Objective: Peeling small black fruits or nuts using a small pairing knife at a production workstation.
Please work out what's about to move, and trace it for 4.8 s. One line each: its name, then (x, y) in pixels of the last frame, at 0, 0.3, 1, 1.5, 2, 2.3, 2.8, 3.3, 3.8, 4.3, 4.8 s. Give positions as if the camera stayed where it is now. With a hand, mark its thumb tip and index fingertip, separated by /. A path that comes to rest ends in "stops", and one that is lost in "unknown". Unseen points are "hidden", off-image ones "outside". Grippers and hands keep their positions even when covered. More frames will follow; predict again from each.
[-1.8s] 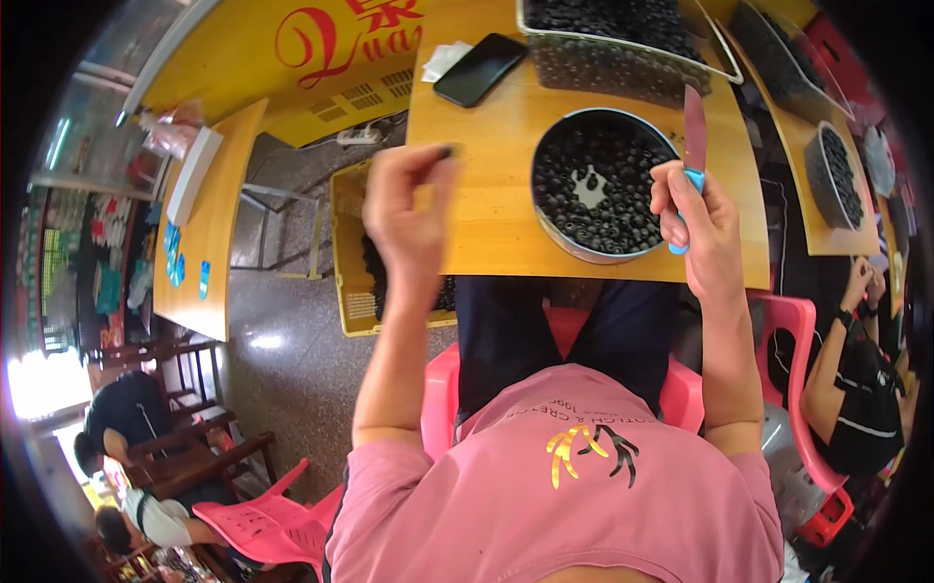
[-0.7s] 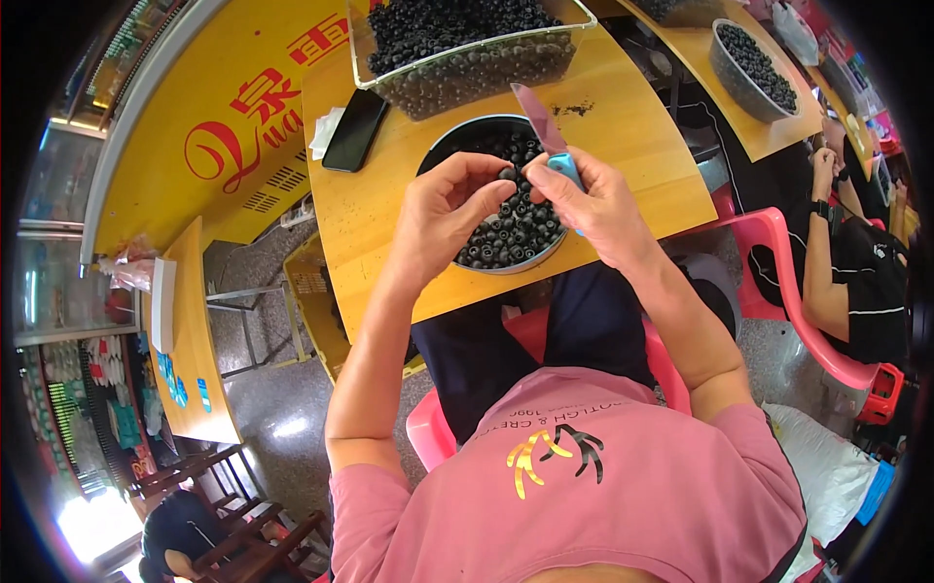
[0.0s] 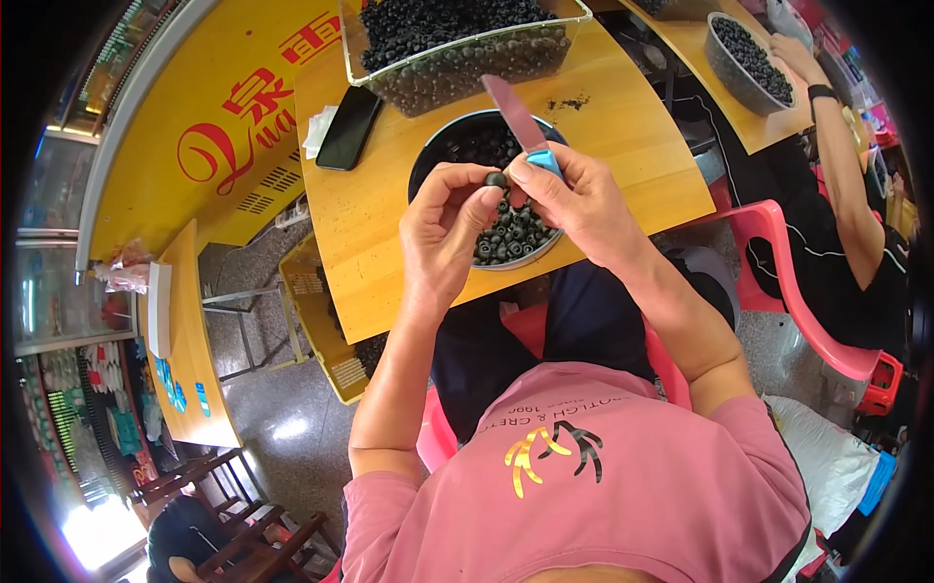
blue-handled paring knife: (533, 143) (504, 186) (521, 143) (544, 141) (554, 151) (545, 151) (544, 151) (541, 147) (508, 185) (506, 170) (484, 190)
small black fruit: (496, 181) (493, 178) (473, 203) hidden hidden hidden hidden hidden hidden hidden hidden
small black fruit: hidden hidden hidden hidden hidden (511, 181) (511, 182) (508, 186) (492, 177) (493, 207) (453, 222)
left hand: (494, 192)/(492, 176) (492, 189)/(490, 175) (463, 211)/(458, 196) (319, 248)/(307, 240) (490, 193)/(487, 177) (514, 194)/(504, 173) (513, 195)/(501, 170) (507, 201)/(501, 186) (491, 189)/(488, 177) (487, 215)/(486, 200) (453, 236)/(447, 218)
right hand: (519, 172)/(508, 179) (520, 194)/(518, 174) (540, 162)/(536, 141) (550, 157)/(552, 139) (566, 168)/(564, 151) (530, 175)/(525, 167) (529, 175)/(514, 174) (525, 175)/(510, 170) (519, 197)/(520, 175) (522, 187)/(524, 166) (473, 226)/(484, 216)

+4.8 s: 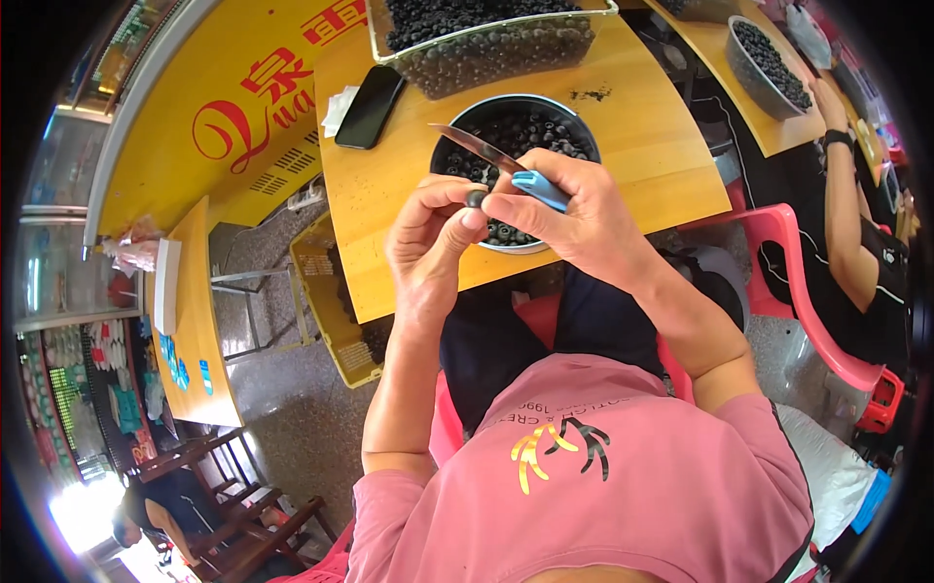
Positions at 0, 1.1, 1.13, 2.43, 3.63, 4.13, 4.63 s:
blue-handled paring knife: (511, 168) (520, 187) (520, 187) (527, 183) (539, 155) (527, 193) (524, 184)
small black fruit: (477, 198) (501, 176) (501, 176) (510, 184) (517, 188) (512, 181) (508, 177)
left hand: (476, 213)/(471, 194) (502, 194)/(496, 177) (502, 193)/(496, 176) (511, 195)/(507, 178) (520, 203)/(511, 184) (512, 197)/(503, 177) (508, 193)/(502, 177)
right hand: (498, 201)/(509, 194) (545, 198)/(537, 171) (545, 198)/(538, 171) (552, 193)/(542, 166) (541, 184)/(539, 187) (549, 197)/(541, 173) (549, 189)/(540, 165)

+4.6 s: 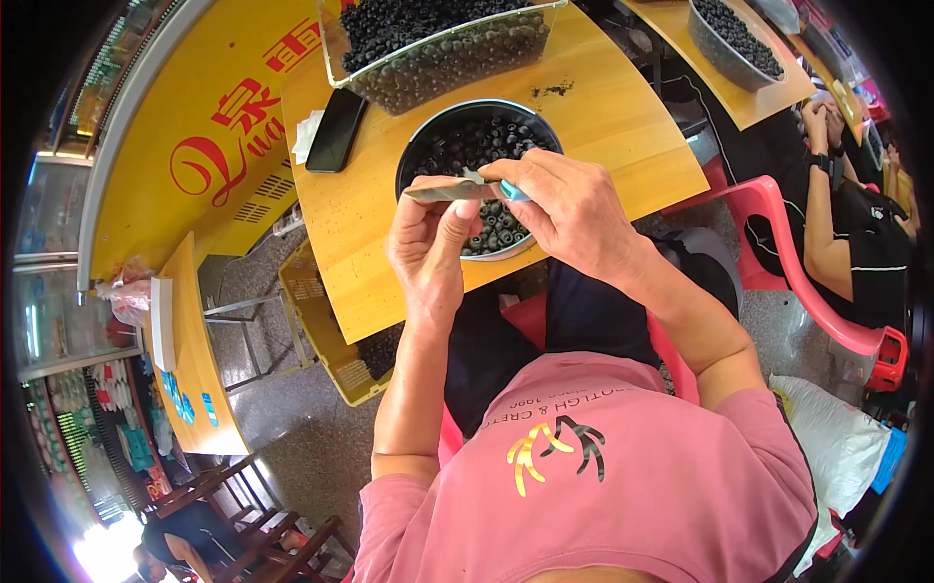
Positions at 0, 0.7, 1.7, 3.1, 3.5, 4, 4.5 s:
blue-handled paring knife: (485, 191) (507, 156) (535, 143) (520, 143) stops
small black fruit: (467, 187) (485, 200) hidden hidden hidden hidden hidden
left hand: (468, 203)/(461, 187) (487, 214)/(476, 200) (450, 195)/(451, 188) (497, 196)/(480, 177) (501, 202)/(484, 182) (489, 206)/(480, 186) (483, 200)/(478, 185)
right hand: (510, 193)/(498, 170) (485, 187)/(490, 193) (525, 161)/(535, 161) (501, 167)/(489, 163) (497, 171)/(489, 171) stops

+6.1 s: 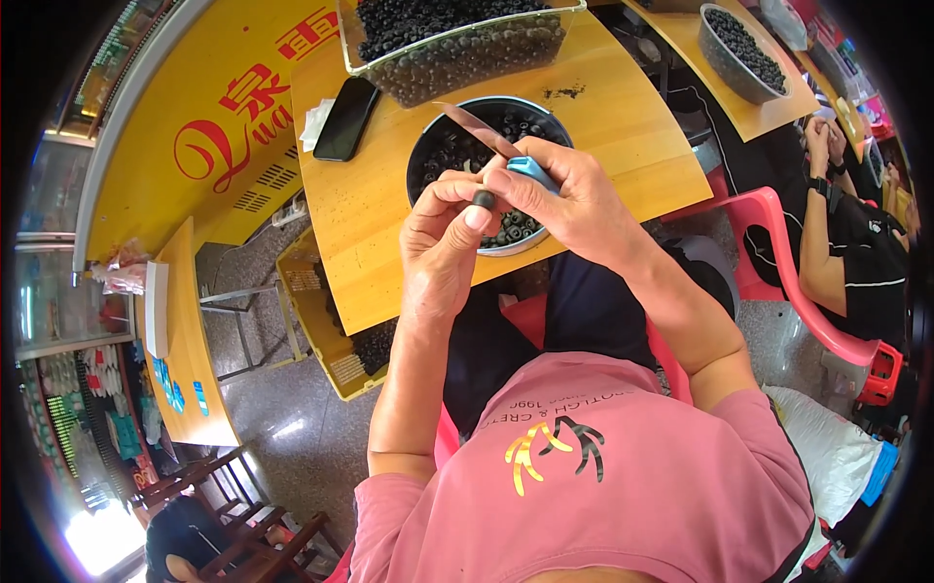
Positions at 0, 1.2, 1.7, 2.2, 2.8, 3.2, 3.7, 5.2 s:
blue-handled paring knife: (509, 153) (568, 141) (554, 140) (554, 138) (543, 141) (525, 184) (523, 158) (591, 135)
small black fruit: hidden hidden (518, 170) (518, 173) (515, 178) (511, 174) (501, 184) hidden
left hand: (477, 211)/(476, 193) (491, 186)/(482, 177) (519, 189)/(510, 173) (523, 189)/(512, 173) (521, 193)/(516, 175) (512, 187)/(506, 170) (501, 194)/(497, 178) (479, 188)/(479, 178)
right hand: (497, 182)/(494, 180) (558, 157)/(549, 160) (534, 163)/(524, 163) (536, 162)/(522, 157) (534, 166)/(522, 158) (544, 191)/(540, 165) (548, 170)/(541, 145) (590, 147)/(565, 142)

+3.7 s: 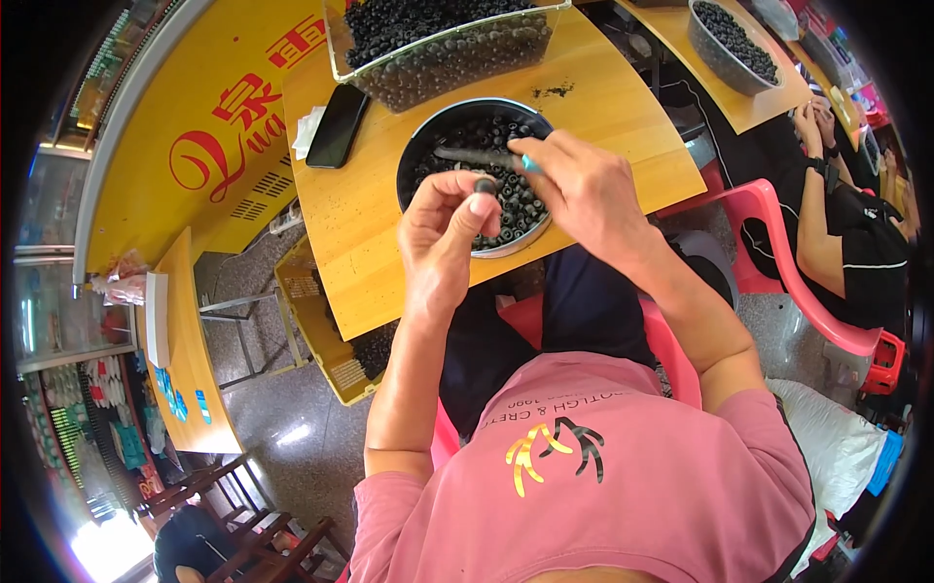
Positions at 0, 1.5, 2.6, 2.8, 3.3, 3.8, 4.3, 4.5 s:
blue-handled paring knife: (508, 159) (576, 132) (530, 142) (527, 145) (497, 184) (499, 184) (493, 153) (498, 159)
small black fruit: hidden hidden (497, 182) (493, 187) (476, 177) (478, 177) (484, 193) hidden
left hand: (486, 197)/(482, 181) (468, 191)/(467, 181) (505, 198)/(493, 181) (505, 201)/(492, 184) (480, 192)/(475, 176) (481, 191)/(478, 175) (486, 213)/(480, 198) (490, 207)/(485, 192)
right hand: (533, 170)/(525, 146) (575, 145)/(551, 141) (510, 169)/(499, 160) (508, 174)/(494, 170) (514, 193)/(507, 171) (517, 192)/(511, 166) (510, 180)/(510, 159) (486, 194)/(491, 189)

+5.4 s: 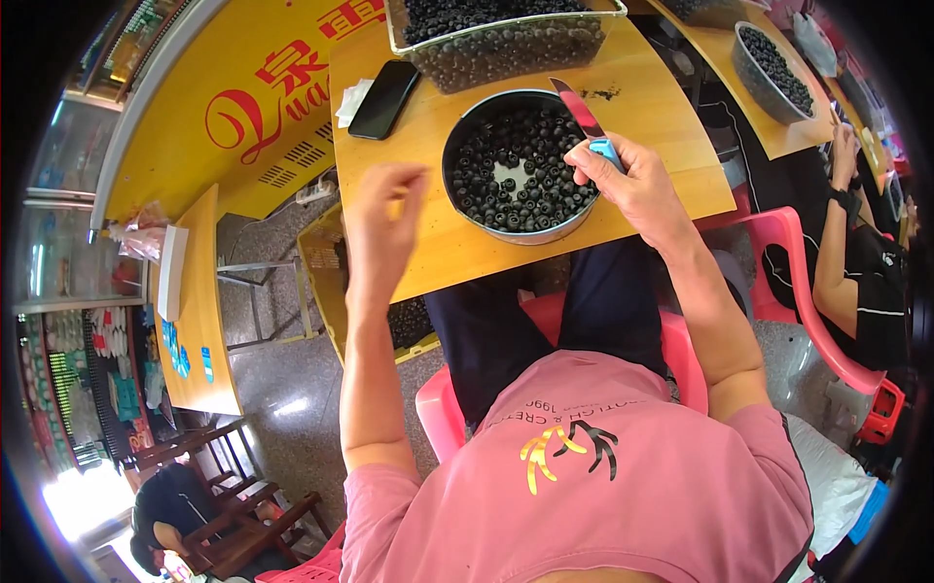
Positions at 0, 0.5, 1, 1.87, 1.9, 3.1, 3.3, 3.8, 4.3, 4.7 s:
blue-handled paring knife: (595, 137) (613, 137) (594, 129) (599, 132) (599, 132) (583, 133) (577, 138) (604, 130) (617, 132) (607, 134)
small black fruit: hidden hidden (546, 145) (556, 163) (556, 163) (554, 172) (486, 178) hidden hidden hidden
left hand: (421, 186)/(418, 173) (506, 182)/(506, 177) (541, 154)/(534, 129) (552, 179)/(552, 153) (553, 178)/(553, 152) (554, 187)/(545, 170) (488, 193)/(475, 173) (359, 206)/(350, 191) (510, 179)/(502, 172) (492, 186)/(495, 181)
right hand: (579, 152)/(570, 157) (597, 153)/(587, 157) (574, 145)/(561, 147) (568, 160)/(561, 160) (569, 159)/(561, 158) (565, 162)/(563, 169) (566, 169)/(568, 174) (588, 151)/(584, 151) (600, 153)/(594, 154) (591, 156)/(584, 158)

